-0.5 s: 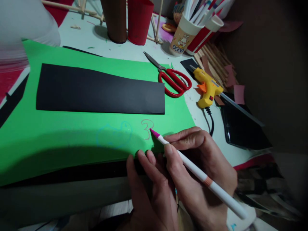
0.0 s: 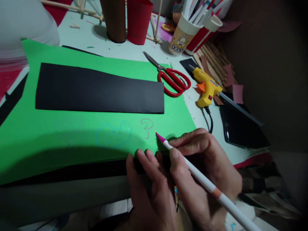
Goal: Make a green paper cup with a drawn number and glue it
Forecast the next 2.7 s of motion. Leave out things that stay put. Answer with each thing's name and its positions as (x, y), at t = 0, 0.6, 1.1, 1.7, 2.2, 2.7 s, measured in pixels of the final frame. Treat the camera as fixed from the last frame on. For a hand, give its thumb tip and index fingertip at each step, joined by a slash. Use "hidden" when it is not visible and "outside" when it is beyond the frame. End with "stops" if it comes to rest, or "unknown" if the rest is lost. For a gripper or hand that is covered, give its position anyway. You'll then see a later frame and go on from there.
white dual-tip marker with magenta and orange tips: (196, 173) (200, 178) (192, 172) (224, 155) (206, 151) (213, 156)
white marker cap: (239, 215) (247, 216) (238, 202) (288, 162) (260, 160) (268, 166)
right hand: (168, 148)/(176, 158) (169, 153)/(179, 168) (161, 153)/(167, 166) (201, 141)/(200, 150) (174, 142)/(184, 152) (181, 143)/(191, 158)

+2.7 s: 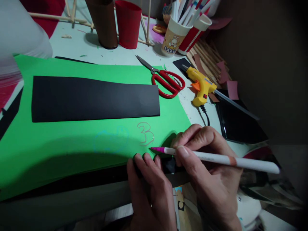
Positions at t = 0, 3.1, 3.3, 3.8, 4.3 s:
white dual-tip marker with magenta and orange tips: (207, 157) (198, 128) (188, 120) (181, 122) (181, 124)
white marker cap: (257, 166) (253, 140) (230, 119) (217, 117) (218, 120)
left hand: (149, 181)/(159, 159) (156, 187)/(159, 153) (153, 186)/(158, 153) (156, 189)/(160, 154) (151, 183)/(159, 155)
right hand: (177, 145)/(187, 160) (196, 116)/(175, 120) (164, 122)/(166, 122) (157, 123)/(162, 125) (158, 125)/(163, 128)

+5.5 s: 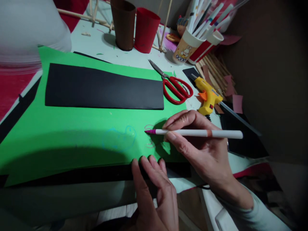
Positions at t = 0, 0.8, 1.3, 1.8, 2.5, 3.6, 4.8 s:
white dual-tip marker with magenta and orange tips: (190, 133) (185, 132) (189, 130) (203, 135) (211, 149) (222, 159) (203, 181)
white marker cap: (228, 134) (221, 137) (224, 140) (243, 148) (258, 164) (278, 182) (265, 215)
left hand: (153, 185)/(162, 158) (147, 181)/(152, 150) unknown
right hand: (164, 132)/(171, 135) (161, 134)/(166, 133) (167, 127)/(173, 131) (178, 128)/(185, 137) (182, 138)/(190, 150) (188, 145)/(200, 155) (163, 165)/(176, 176)

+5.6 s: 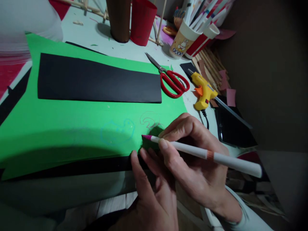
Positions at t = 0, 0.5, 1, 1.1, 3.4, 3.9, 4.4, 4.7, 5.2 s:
white dual-tip marker with magenta and orange tips: (191, 150) (211, 148) (213, 145) (207, 152) (219, 162) (200, 154) (191, 146) (190, 151) (184, 149)
white marker cap: (238, 164) (267, 160) (261, 166) (256, 178) (268, 188) (241, 181) (224, 170) (226, 175) (217, 172)
right hand: (158, 144)/(167, 151) (173, 137)/(182, 147) (198, 137)/(198, 135) (188, 142)/(190, 140) (198, 146)/(202, 154) (178, 146)/(186, 146) (181, 146)/(183, 134) (181, 144)/(181, 142) (175, 146)/(177, 139)

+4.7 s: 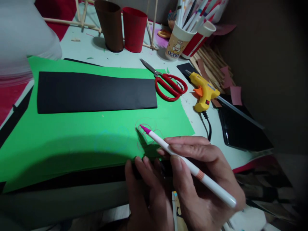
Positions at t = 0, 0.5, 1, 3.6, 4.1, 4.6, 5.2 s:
white dual-tip marker with magenta and orange tips: (181, 161) (176, 159) (172, 151) (259, 162) (193, 161) (192, 161) (205, 167)
white marker cap: (219, 191) (210, 187) (200, 175) outside hidden hidden hidden
right hand: (174, 153)/(171, 152) (168, 155)/(166, 149) (165, 150)/(161, 146) (259, 161)/(245, 151) (188, 179)/(167, 169) (187, 178)/(169, 167) (210, 193)/(180, 180)

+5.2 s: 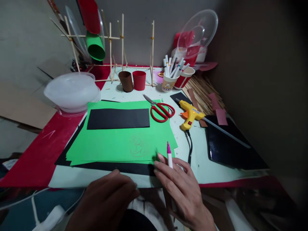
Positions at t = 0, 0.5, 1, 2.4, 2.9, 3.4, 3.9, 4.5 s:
white dual-tip marker with magenta and orange tips: (171, 167) (144, 172) (144, 157) (192, 120) (167, 122) (170, 126) (162, 134) (151, 123)
white marker cap: hidden (136, 207) (128, 184) (133, 140) (137, 141) (140, 148) (137, 149) (133, 139)
left hand: (126, 185)/(135, 187) (135, 189)/(139, 194) (137, 176)/(136, 181) (136, 135)/(133, 154) (143, 134)/(142, 151) (146, 144)/(144, 156) (142, 147)/(135, 167) unknown
right hand: (170, 182)/(155, 174) (140, 194)/(126, 176) (149, 162)/(135, 143) (194, 123)/(177, 110) (173, 125)/(161, 111) (174, 137)/(158, 121) (165, 149)/(149, 134) (156, 134)/(142, 124)

